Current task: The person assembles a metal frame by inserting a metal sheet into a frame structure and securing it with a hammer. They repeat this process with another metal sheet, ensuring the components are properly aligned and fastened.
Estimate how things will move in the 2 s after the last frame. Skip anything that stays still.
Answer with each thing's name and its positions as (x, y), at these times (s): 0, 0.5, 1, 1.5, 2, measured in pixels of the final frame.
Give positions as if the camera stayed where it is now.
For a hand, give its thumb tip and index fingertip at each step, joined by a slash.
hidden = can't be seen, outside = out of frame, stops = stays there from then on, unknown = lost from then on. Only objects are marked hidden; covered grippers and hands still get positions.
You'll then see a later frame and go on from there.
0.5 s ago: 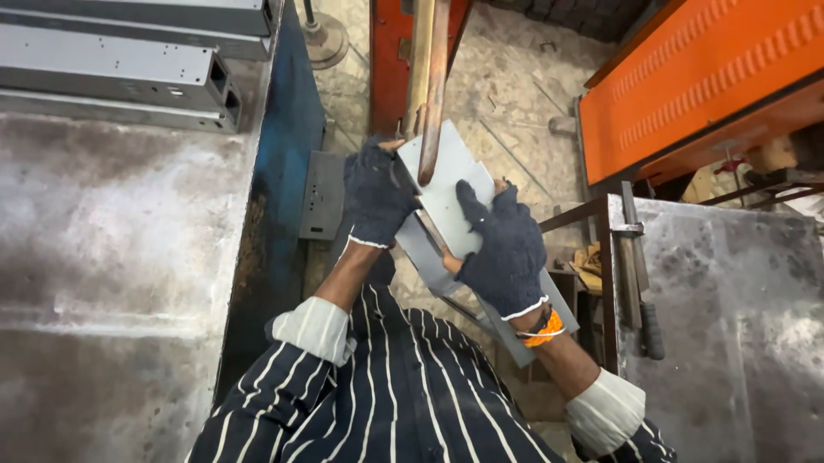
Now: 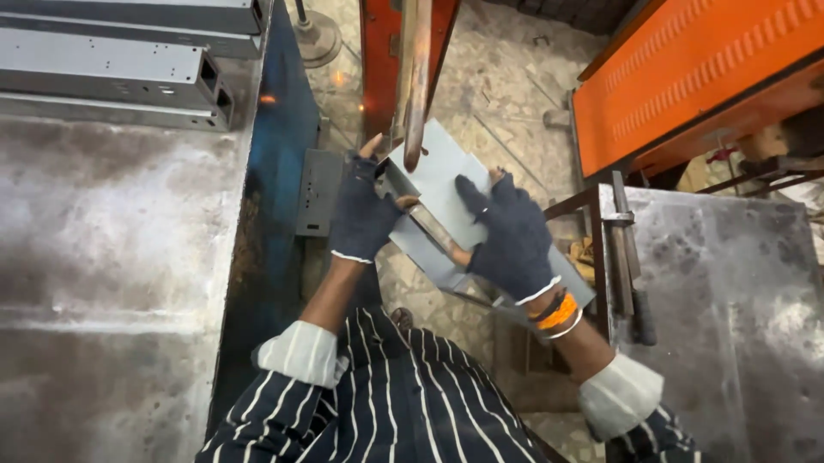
grey sheet metal frame: (476, 225) (490, 215) (497, 213) (496, 222) (469, 257)
left hand: (423, 199)/(381, 134) (435, 208)/(390, 167) (440, 208)/(390, 167) (435, 208)/(395, 174) (431, 219)/(404, 181)
right hand: (458, 249)/(462, 179) (481, 246)/(467, 176) (487, 246)/(471, 180) (477, 253)/(473, 187) (444, 262)/(490, 187)

